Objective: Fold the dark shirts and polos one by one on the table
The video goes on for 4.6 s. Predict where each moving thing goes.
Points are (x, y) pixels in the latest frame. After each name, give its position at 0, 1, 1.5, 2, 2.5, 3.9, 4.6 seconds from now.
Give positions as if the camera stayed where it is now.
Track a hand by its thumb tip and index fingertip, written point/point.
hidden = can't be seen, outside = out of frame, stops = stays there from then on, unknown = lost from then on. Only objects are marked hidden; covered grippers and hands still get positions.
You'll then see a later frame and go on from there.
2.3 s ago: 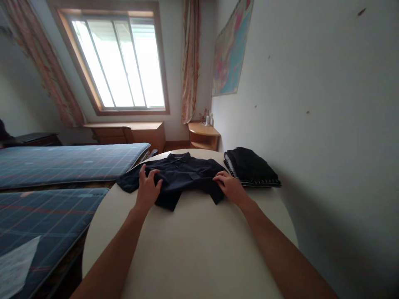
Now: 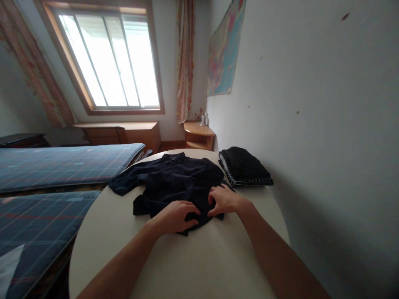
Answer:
navy short-sleeved button shirt: (178, 186) (177, 190) (178, 190) (179, 191) (182, 195) (183, 191) (182, 191)
left hand: (197, 222)/(201, 215) (207, 235)/(213, 229) (216, 240)/(217, 240) (191, 219)/(197, 219) (182, 198)/(182, 192) (183, 180)/(178, 172) (179, 182)/(172, 174)
right hand: (210, 216)/(212, 208) (202, 188)/(202, 185) (198, 190)/(197, 190) (201, 194)/(199, 193) (202, 218)/(193, 192) (189, 189)/(192, 178) (190, 195)/(189, 181)

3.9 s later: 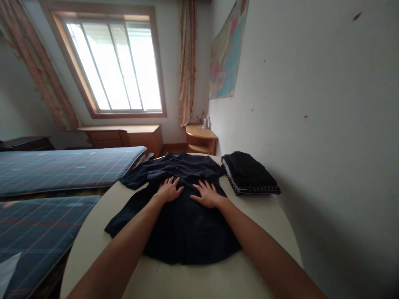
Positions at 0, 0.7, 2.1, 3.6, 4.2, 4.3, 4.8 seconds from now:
navy short-sleeved button shirt: (184, 198) (182, 199) (174, 205) (168, 217) (172, 217) stops
left hand: (184, 187)/(179, 178) (179, 189)/(172, 180) (158, 198)/(156, 188) (154, 208)/(151, 205) (180, 196)/(179, 185) stops
right hand: (190, 196)/(193, 184) (191, 203)/(190, 187) (182, 234)/(181, 219) (179, 286)/(169, 242) (200, 186)/(199, 179) (206, 177)/(206, 170) (212, 171)/(213, 167)

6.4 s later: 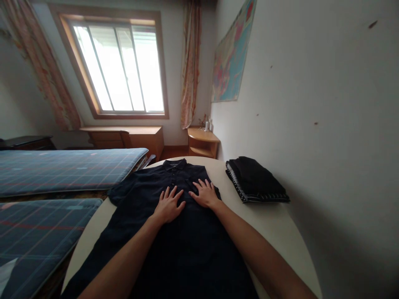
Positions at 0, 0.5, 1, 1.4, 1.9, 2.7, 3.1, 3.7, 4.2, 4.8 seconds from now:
left hand: (184, 203)/(183, 191) (193, 200)/(190, 190) (199, 197)/(201, 183) (204, 196)/(203, 185) (198, 185)/(199, 178) (199, 189)/(200, 181) (185, 185)/(190, 177) (184, 188)/(188, 181) (184, 189)/(188, 178) (187, 191)/(191, 185)
right hand: (189, 192)/(194, 183) (202, 189)/(206, 180) (216, 181)/(218, 179) (220, 184)/(222, 180) (205, 182)/(206, 176) (219, 214)/(217, 209) (200, 238)/(194, 211) outside/(172, 294) (196, 279)/(190, 277) outside/(177, 246)

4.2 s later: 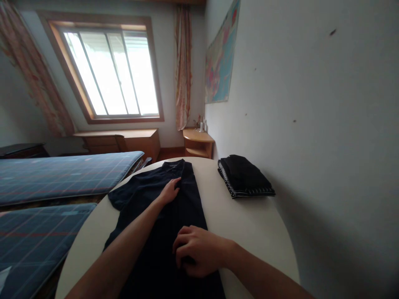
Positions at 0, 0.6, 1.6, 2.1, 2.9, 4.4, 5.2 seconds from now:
navy short-sleeved button shirt: (168, 224) (169, 224) (187, 222) stops
left hand: (178, 189)/(181, 178) (181, 191)/(184, 185) (159, 182)/(157, 178) (152, 186)/(153, 182) (140, 186)/(139, 181) (151, 201)/(156, 196) (151, 201)/(156, 196)
right hand: (186, 270)/(179, 269) (180, 293)/(167, 241) (195, 216)/(194, 204) (173, 248)/(169, 216) (163, 280)/(145, 243) (179, 183)/(180, 180) (182, 181)/(183, 180)

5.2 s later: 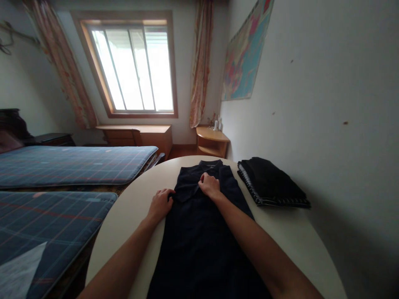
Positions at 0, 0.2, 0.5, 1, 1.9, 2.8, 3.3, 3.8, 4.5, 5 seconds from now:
navy short-sleeved button shirt: (203, 223) (203, 222) (203, 222) (204, 220) (206, 215) (207, 217) (218, 218) stops
left hand: (170, 198)/(174, 193) (170, 198)/(175, 193) (170, 198)/(176, 195) (174, 196)/(175, 197) (173, 197)/(171, 198) (184, 194)/(186, 192) (210, 193)/(210, 190) (218, 211)/(216, 195) (217, 212)/(213, 209) (216, 215)/(221, 215)
right hand: (201, 181)/(201, 180) (203, 182)/(201, 183) (202, 179)/(200, 180) (176, 188)/(178, 180) (174, 174)/(181, 169) (186, 178)/(182, 170) (205, 173)/(200, 163) (211, 178)/(206, 169) (207, 189)/(210, 190) (208, 185)/(211, 182)

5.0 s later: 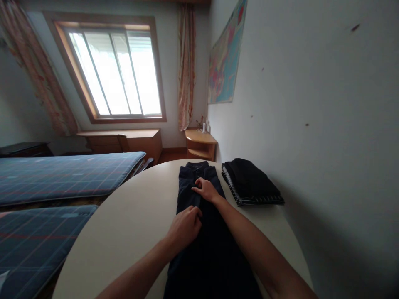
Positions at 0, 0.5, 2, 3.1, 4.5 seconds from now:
navy short-sleeved button shirt: (203, 223) (204, 223) (196, 221) stops
left hand: (196, 220)/(202, 219) (201, 239)/(200, 218) (192, 269)/(196, 235) (195, 284)/(196, 238) (196, 276)/(200, 267)
right hand: (192, 189)/(195, 186) (197, 200)/(202, 191) outside/(205, 265) outside (199, 232)/(191, 230)

